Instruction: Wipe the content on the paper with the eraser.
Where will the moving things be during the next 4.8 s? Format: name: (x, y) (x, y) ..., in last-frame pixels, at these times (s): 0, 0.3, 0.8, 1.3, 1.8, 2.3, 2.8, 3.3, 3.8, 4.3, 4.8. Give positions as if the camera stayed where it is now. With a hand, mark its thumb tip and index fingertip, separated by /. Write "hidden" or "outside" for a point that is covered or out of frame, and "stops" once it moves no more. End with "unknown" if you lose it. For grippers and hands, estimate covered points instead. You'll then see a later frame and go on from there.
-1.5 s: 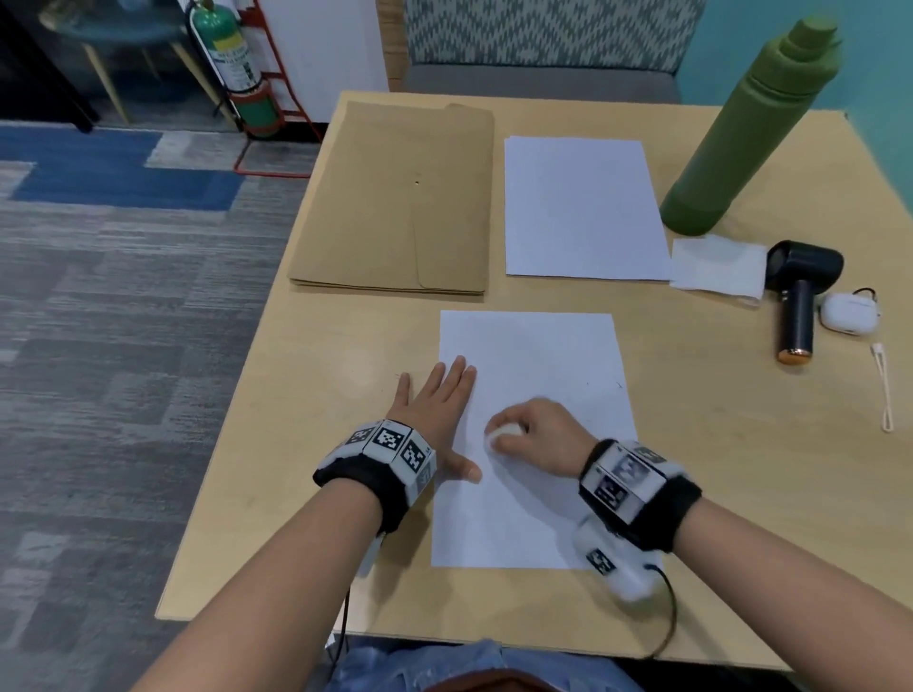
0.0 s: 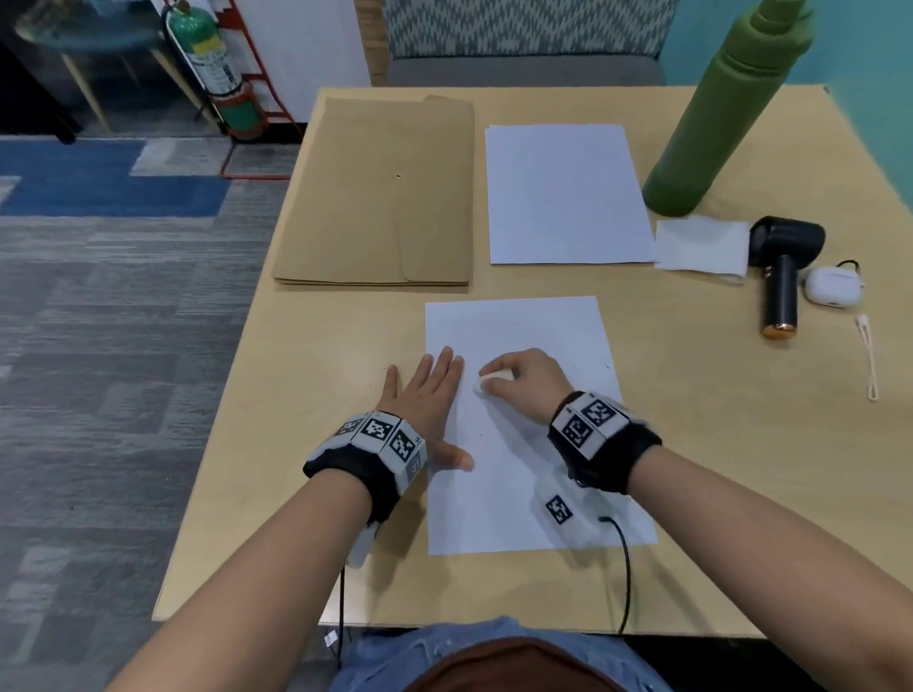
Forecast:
small white eraser: (494, 380) (492, 398) (489, 394) (506, 434) (514, 455) (511, 447) (524, 453) (501, 402) (501, 391) (506, 380) (502, 380)
left hand: (472, 464)/(456, 356) (474, 465)/(457, 355) (474, 463)/(457, 353) (474, 466)/(458, 356) (474, 465)/(457, 356) (473, 466)/(456, 356) (474, 466)/(457, 355) (488, 476)/(472, 358) stops
right hand: (479, 378)/(476, 370) (479, 400)/(474, 392) (481, 396)/(472, 385) (497, 438)/(488, 437) (502, 462)/(493, 458) (504, 454)/(492, 445) (517, 451)/(504, 449) (492, 405)/(482, 395) (494, 396)/(482, 389) (496, 384)/(486, 375) (493, 383)/(485, 373)

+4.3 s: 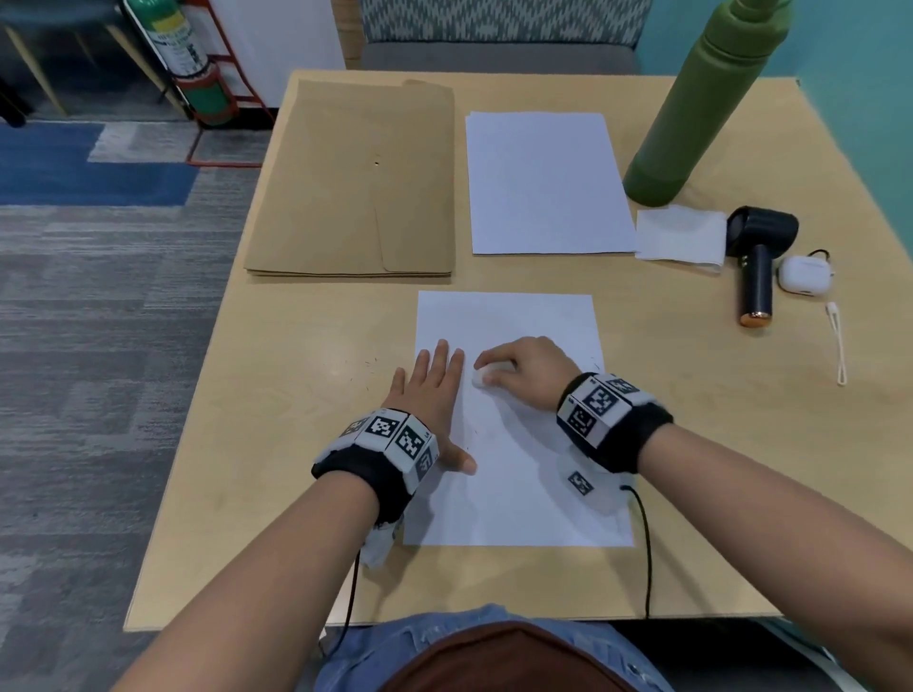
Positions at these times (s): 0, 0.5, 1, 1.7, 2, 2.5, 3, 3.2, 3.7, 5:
small white eraser: (491, 372) (487, 373) (492, 399) (501, 381) (512, 417) (494, 397) (520, 411) (520, 385) (477, 440) (501, 429)
left hand: (470, 470)/(457, 349) (471, 472)/(462, 350) (472, 473)/(463, 351) (471, 475)/(464, 351) (471, 474)/(464, 351) (472, 472)/(463, 350) (459, 459)/(453, 347) (451, 479)/(449, 357) (447, 491)/(449, 358) (444, 482)/(448, 360)
right hand: (481, 377)/(471, 367) (478, 375)/(470, 365) (483, 401)/(472, 397) (491, 385)/(482, 377) (504, 416)/(493, 408) (483, 399)/(474, 390) (511, 413)/(501, 409) (512, 385)/(502, 382) (466, 443)/(455, 435) (495, 425)/(482, 413)

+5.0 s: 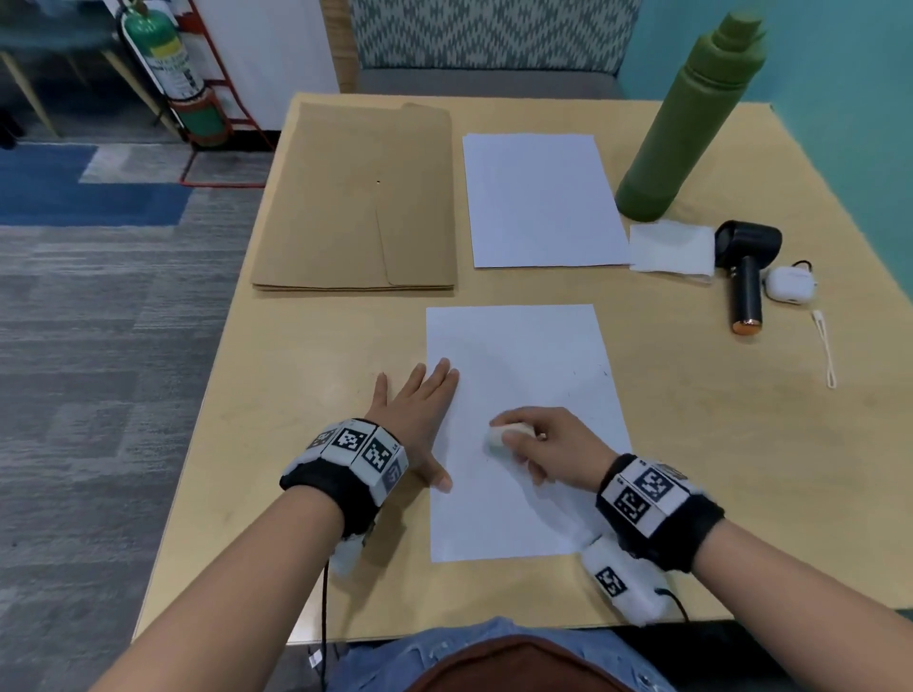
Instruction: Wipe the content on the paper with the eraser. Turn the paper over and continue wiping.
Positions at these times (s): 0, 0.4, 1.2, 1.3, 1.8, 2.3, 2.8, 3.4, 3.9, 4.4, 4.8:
white sheet of paper: (525, 422) (523, 426) (489, 401) (481, 386) (402, 244) (366, 224) (383, 232) (410, 279) (532, 408) (538, 411) (558, 411)
small white eraser: (508, 435) (588, 385) (597, 341) (584, 336) (500, 263) (464, 248) (492, 325) (577, 359) (686, 345) (603, 382) (548, 388)
left hand: (453, 490)/(453, 369) (460, 353)/(424, 331) (412, 330)/(414, 308) (397, 313)/(407, 290) (293, 201)/(294, 166) (271, 241)/(274, 222) (271, 219)/(283, 210) (305, 256)/(313, 236) (438, 396)/(458, 357) (451, 397)/(439, 329) (496, 453)/(488, 369)
right hand: (503, 431)/(489, 420) (587, 381)/(572, 382) (586, 343)/(579, 336) (575, 339)/(562, 330) (493, 269)/(481, 252) (456, 251)/(443, 234) (479, 330)/(474, 325) (588, 354)/(568, 349) (681, 342)/(686, 345) (590, 388)/(588, 374) (535, 389)/(534, 383)

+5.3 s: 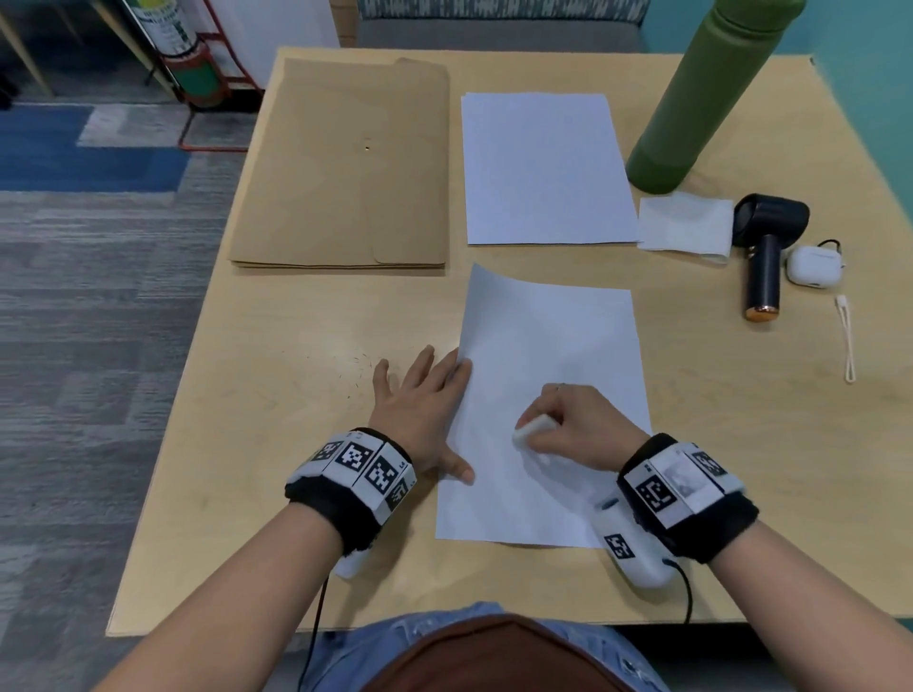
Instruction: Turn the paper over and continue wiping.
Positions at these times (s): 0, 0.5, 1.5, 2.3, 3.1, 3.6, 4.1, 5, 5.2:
small white eraser: (534, 429) (528, 415) (477, 398) (483, 381) (472, 393) (475, 397) (479, 410) (484, 403) (489, 426)
right hand: (520, 432)/(515, 424) (516, 416)/(517, 412) (465, 397)/(464, 391) (472, 377)/(472, 371) (457, 398)/(452, 390) (462, 401)/(457, 397) (470, 416)/(462, 403) (471, 406)/(470, 403) (474, 427)/(473, 417)

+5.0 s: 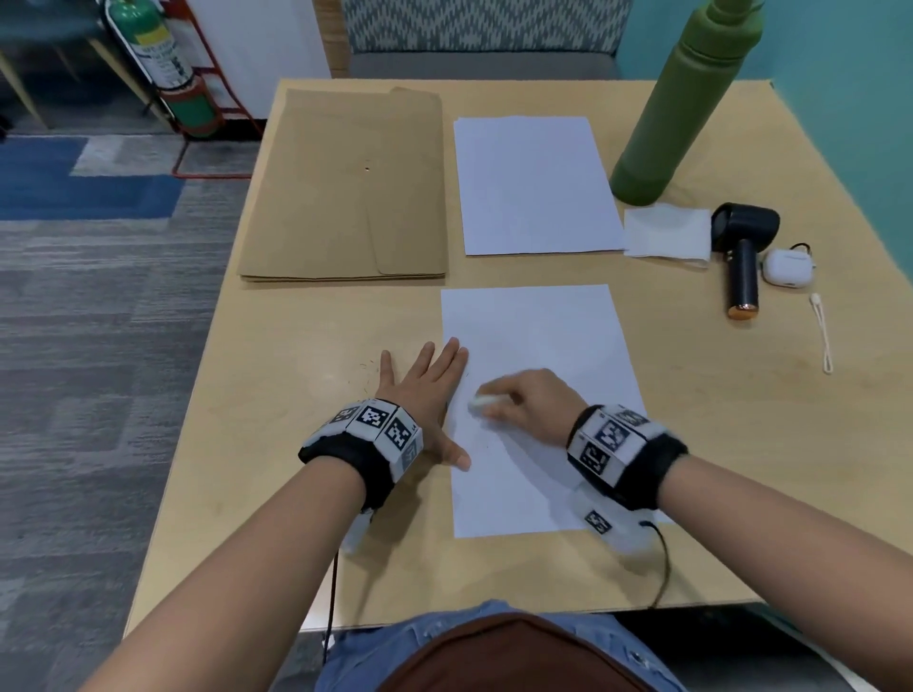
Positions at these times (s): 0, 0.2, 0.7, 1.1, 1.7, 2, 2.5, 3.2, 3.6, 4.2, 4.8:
small white eraser: (488, 402) (494, 424) (577, 357) (590, 365) (589, 367) (589, 368) (586, 369) (541, 406) (529, 443) (538, 441) (502, 454)
left hand: (469, 471)/(461, 349) (468, 469)/(461, 348) (470, 468)/(462, 347) (501, 436)/(497, 357) (523, 476)/(519, 398) (479, 454)/(415, 382) (532, 446)/(521, 383) (508, 495)/(512, 367) stops
right hand: (476, 405)/(474, 403) (480, 425)/(478, 417) (561, 353)/(551, 359) (598, 350)/(586, 369) (594, 354)/(587, 368) (594, 358)/(594, 372) (592, 357)/(591, 378) (533, 405)/(526, 397) (515, 441)/(509, 448) (522, 438)/(519, 445) (493, 453)/(478, 447)

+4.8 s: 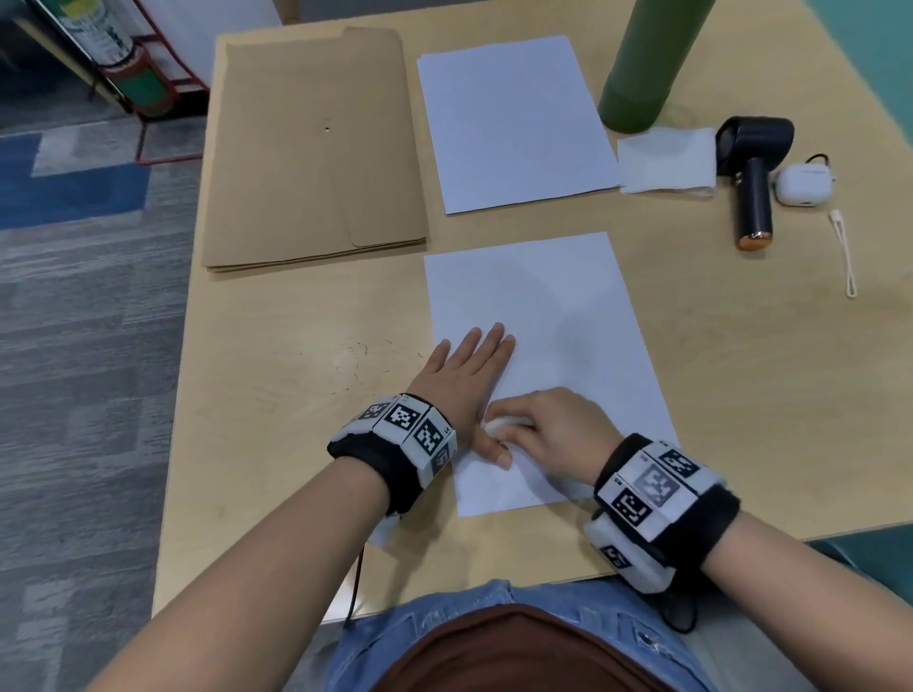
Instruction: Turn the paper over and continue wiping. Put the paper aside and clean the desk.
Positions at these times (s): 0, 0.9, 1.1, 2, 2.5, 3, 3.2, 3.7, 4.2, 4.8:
white sheet of paper: (542, 367) (542, 367) (542, 367) (542, 367) (538, 371) (541, 361) (546, 324) (533, 206) (520, 173) (426, 119)
small white eraser: (506, 425) (508, 410) (540, 380) (559, 371) (602, 356) (602, 350) (633, 297) (670, 195) (665, 159) (557, 329)
left hand: (516, 465)/(511, 331) (497, 452)/(504, 326) (497, 452)/(504, 325) (501, 451)/(505, 324) (443, 283)/(417, 254) (457, 269)/(465, 264) (448, 220)/(463, 196) (435, 194)/(443, 166) (423, 171)/(416, 156) (339, 105)/(340, 105)
right hand: (496, 425)/(480, 420) (493, 402)/(488, 396) (526, 372)/(522, 368) (548, 361)/(544, 360) (603, 350)/(598, 358) (598, 341)/(593, 346) (612, 295)/(616, 287) (648, 198)/(646, 185) (668, 155)/(639, 150) (541, 330)/(539, 332)

